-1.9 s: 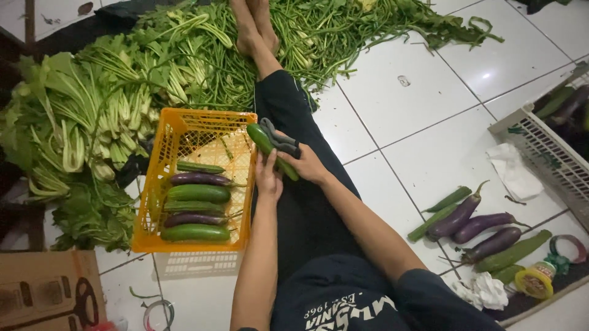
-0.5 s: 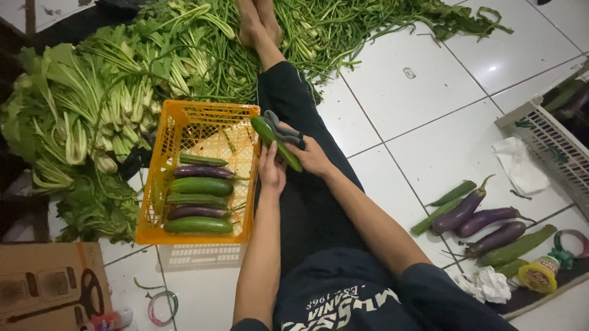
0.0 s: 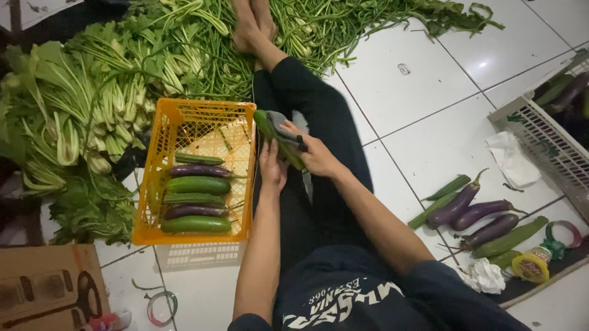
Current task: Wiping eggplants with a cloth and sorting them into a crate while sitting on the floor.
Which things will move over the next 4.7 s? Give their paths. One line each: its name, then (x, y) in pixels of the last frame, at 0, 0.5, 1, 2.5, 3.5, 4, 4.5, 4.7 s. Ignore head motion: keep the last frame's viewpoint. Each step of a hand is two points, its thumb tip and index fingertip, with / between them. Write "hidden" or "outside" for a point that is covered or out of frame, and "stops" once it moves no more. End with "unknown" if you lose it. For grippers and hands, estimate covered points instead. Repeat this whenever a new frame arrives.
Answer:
green eggplant: (278, 140) (283, 140) (296, 141) (348, 130) (343, 131) (314, 133) (305, 153) (307, 150)
gray cloth: (287, 131) (299, 152) (314, 151) (334, 159) (328, 152) (306, 159) (298, 177) (301, 175)
orange plastic crate with eggplants: (197, 172) (197, 172) (197, 172) (191, 125) (301, 93) (296, 90) stops
left hand: (276, 136)/(267, 132) (283, 141)/(277, 131) (297, 143)/(278, 128) (182, 198)/(184, 197) (244, 126)/(243, 114) unknown
right hand: (295, 148)/(280, 123) (307, 167)/(293, 138) (315, 155)/(308, 153) (361, 148)/(358, 145) (353, 141)/(348, 142) (323, 140)/(323, 142) (310, 155)/(314, 155) (313, 155)/(317, 156)

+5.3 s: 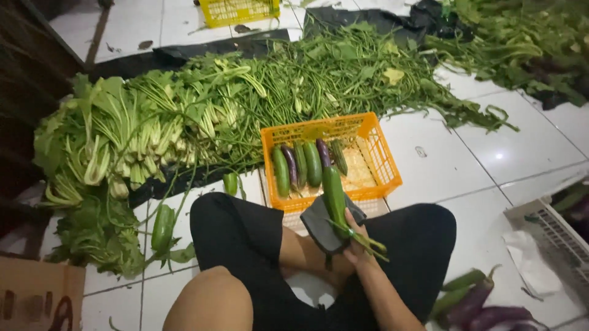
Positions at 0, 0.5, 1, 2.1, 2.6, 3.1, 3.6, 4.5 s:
green eggplant: (335, 200) (328, 194) (336, 189) (268, 200) (276, 205) (276, 203) (298, 217) (303, 199)
gray cloth: (323, 223) (317, 215) (324, 212) (291, 200) (299, 206) (300, 206) (315, 222) (320, 196)
left hand: (166, 159)/(159, 154) (217, 210)/(190, 214) unknown
right hand: (338, 203)/(336, 208) (328, 224)/(330, 195) (339, 194)/(339, 201) (303, 285)/(303, 278) (317, 290)/(319, 292) (416, 169)/(425, 145) (314, 222)/(312, 214) (321, 211)/(323, 200)

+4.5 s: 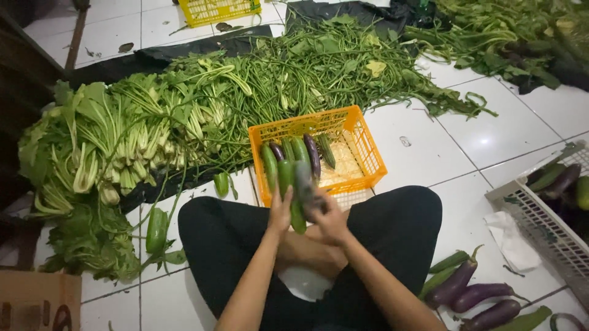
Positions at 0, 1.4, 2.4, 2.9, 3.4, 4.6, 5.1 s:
green eggplant: (292, 196) (295, 157) (285, 156) (288, 162) (289, 162) (280, 147) (280, 157)
gray cloth: (307, 191) (308, 153) (305, 161) (305, 161) (301, 155) (291, 152) (293, 154)
left hand: (292, 188)/(285, 174) (298, 156)/(289, 138) (284, 160)/(281, 145) (288, 163)/(283, 148) (287, 168)/(279, 150) (287, 157)/(273, 150) (288, 156)/(276, 152)
right hand: (309, 206)/(310, 196) (303, 165)/(309, 160) (307, 166)/(307, 158) (302, 166)/(304, 155) (295, 166)/(300, 155) (284, 174)/(289, 145) (297, 171)/(294, 152)

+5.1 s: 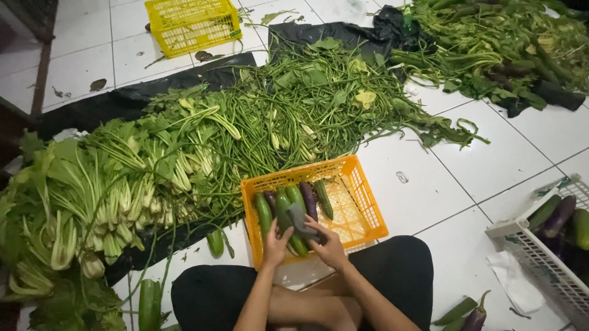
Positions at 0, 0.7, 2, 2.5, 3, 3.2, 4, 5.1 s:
green eggplant: (289, 225) (298, 228) (295, 221) (293, 221) (283, 215) (283, 216) (291, 218) (296, 223)
left hand: (297, 225)/(282, 214) (301, 228)/(288, 217) (299, 224)/(284, 213) (299, 224)/(283, 213) (294, 223)/(272, 210) (294, 225)/(273, 210) (299, 233)/(280, 211) (304, 237)/(295, 218)
right hand: (309, 243)/(304, 222) (310, 233)/(303, 211) (310, 232)/(303, 217) (312, 236)/(303, 218) (310, 236)/(300, 218) (311, 238)/(300, 219) (309, 234)/(303, 221) (314, 226)/(313, 235)

